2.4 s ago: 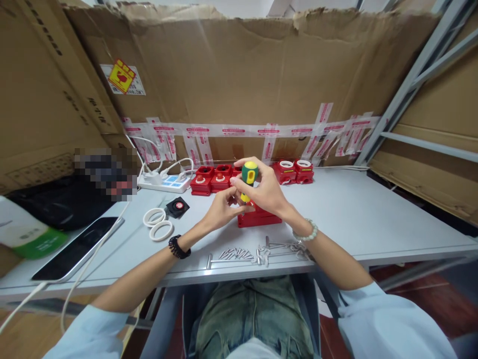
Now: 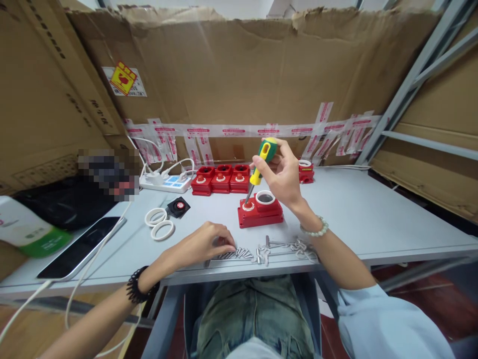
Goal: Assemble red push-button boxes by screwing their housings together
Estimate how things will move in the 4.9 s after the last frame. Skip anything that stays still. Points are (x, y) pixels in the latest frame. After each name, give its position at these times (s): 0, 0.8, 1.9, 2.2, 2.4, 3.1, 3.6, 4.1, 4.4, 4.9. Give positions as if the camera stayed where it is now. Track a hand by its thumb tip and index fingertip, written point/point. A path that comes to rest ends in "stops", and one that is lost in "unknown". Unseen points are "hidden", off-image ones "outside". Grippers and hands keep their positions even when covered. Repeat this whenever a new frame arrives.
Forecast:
green and yellow screwdriver: (261, 168) (247, 170) (241, 171) (243, 171) (242, 171) (245, 170) (243, 169) (243, 169) (244, 169) (247, 168)
left hand: (237, 251)/(236, 251) (252, 219)/(249, 202) (247, 192)/(247, 193) (249, 194)/(246, 192) (250, 194)/(244, 193) (248, 195)/(247, 194) (248, 194)/(247, 191) (249, 191)/(242, 191) (243, 201)/(243, 198) (244, 200)/(239, 201)
right hand: (254, 157)/(262, 144) (238, 167)/(246, 154) (235, 173)/(231, 157) (233, 170)/(234, 159) (230, 171)/(237, 165) (229, 171)/(239, 163) (232, 169)/(241, 165) (231, 171)/(242, 168) (233, 170)/(244, 167) (234, 168)/(242, 157)

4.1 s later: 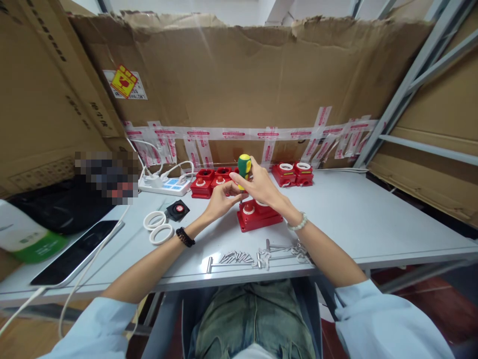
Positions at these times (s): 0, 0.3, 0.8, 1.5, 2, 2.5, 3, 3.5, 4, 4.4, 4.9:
green and yellow screwdriver: (243, 173) (244, 172) (247, 171) (271, 161) (272, 162) (289, 164) (283, 178) (275, 188) (268, 190) (263, 195) (264, 193)
red box housing cover: (258, 210) (258, 210) (258, 210) (258, 210) (258, 210) (262, 207) (241, 184) (229, 203) (226, 206) stops
white plastic ring: (263, 201) (263, 201) (263, 201) (263, 201) (263, 201) (266, 198) (239, 173) (232, 196) stops
black square plate with red dot: hidden hidden hidden hidden hidden hidden (265, 202) (265, 202) (252, 198) (237, 202) (177, 210)
black square gasket with round hole: hidden hidden hidden hidden hidden hidden hidden hidden (263, 206) (250, 211) (247, 206)
silver screw: hidden (242, 203) (242, 203) (240, 223) (240, 247) hidden hidden hidden hidden hidden hidden
left hand: (249, 194)/(242, 194) (243, 204)/(243, 201) (244, 203)/(239, 204) (240, 224)/(239, 226) (239, 245)/(242, 238) (267, 222)/(261, 194) (245, 194)/(233, 172) (231, 214)/(228, 193) (258, 206)/(258, 190) (244, 206)/(242, 190) (174, 198)/(168, 200)
right hand: (231, 174)/(242, 171) (233, 173)/(244, 170) (235, 172)/(242, 160) (258, 154)/(268, 145) (262, 155)/(269, 148) (277, 163)/(281, 161) (268, 186)/(277, 185) (263, 198)/(277, 196) (249, 191)/(257, 198) (247, 199)/(257, 203) (245, 197)/(253, 198)

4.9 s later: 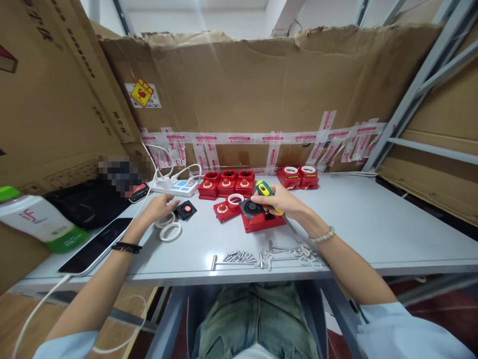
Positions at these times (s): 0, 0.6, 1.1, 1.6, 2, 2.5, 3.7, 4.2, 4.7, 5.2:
green and yellow screwdriver: (268, 195) (258, 203) (257, 202) (271, 192) (281, 185) (280, 203) (259, 203) (272, 189) stops
red box housing cover: (229, 207) (229, 207) (229, 207) (232, 206) (236, 191) (262, 188) (241, 204) (255, 185) stops
white plastic ring: (235, 198) (235, 198) (235, 198) (237, 199) (238, 186) (250, 182) (233, 202) (246, 183) stops
black square gasket with round hole: (251, 207) (239, 218) (188, 210) (190, 216) stops
left hand: (183, 198)/(177, 200) (234, 220)/(242, 207) (179, 209)/(180, 207) (219, 209)/(219, 195) (239, 200)/(234, 179) (250, 193)/(250, 167) (241, 179)/(236, 206) (249, 197)/(253, 179) (244, 185)/(244, 189) (237, 184)/(244, 198)
right hand: (249, 199)/(258, 200) (239, 209)/(247, 212) (239, 209)/(247, 211) (250, 191)/(257, 193) (260, 181)/(266, 181) (261, 180)/(257, 176) (254, 212)/(239, 192) (254, 202)/(261, 169) stops

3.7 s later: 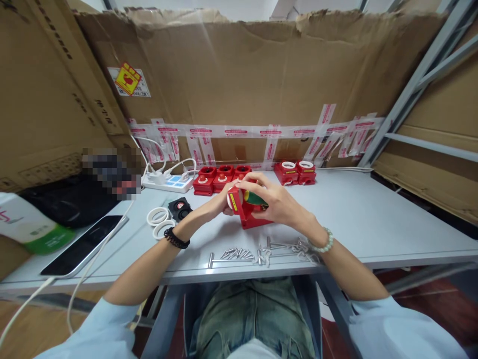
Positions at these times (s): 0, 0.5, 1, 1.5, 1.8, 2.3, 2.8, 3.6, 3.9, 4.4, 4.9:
green and yellow screwdriver: (256, 199) (270, 185) (269, 188) (271, 185) (267, 190) (269, 187) (274, 185) (273, 186) (276, 189) (305, 166) (302, 166)
red box housing cover: (239, 200) (254, 181) (253, 182) (253, 179) (249, 186) (251, 181) (258, 178) (260, 176) (259, 181) (264, 193) (265, 207)
white plastic ring: (230, 198) (244, 179) (243, 182) (242, 179) (238, 186) (241, 181) (223, 172) (160, 217) stops
left hand: (237, 174)/(233, 202) (246, 193)/(251, 174) (241, 180)/(241, 185) (234, 179)/(241, 194) (235, 178)/(236, 194) (244, 189)/(243, 196) (225, 171)/(225, 181) (164, 225)/(163, 225) (227, 212)/(223, 178) (262, 206)/(262, 180) (262, 220)/(263, 195)
right hand: (252, 208)/(236, 187) (252, 198)/(259, 163) (250, 203)/(256, 165) (250, 201)/(259, 164) (248, 207)/(253, 168) (251, 203)/(257, 163) (256, 195)/(262, 161) (254, 195)/(265, 159) (253, 199)/(262, 164) (280, 167)/(292, 151) (287, 162)/(291, 161)

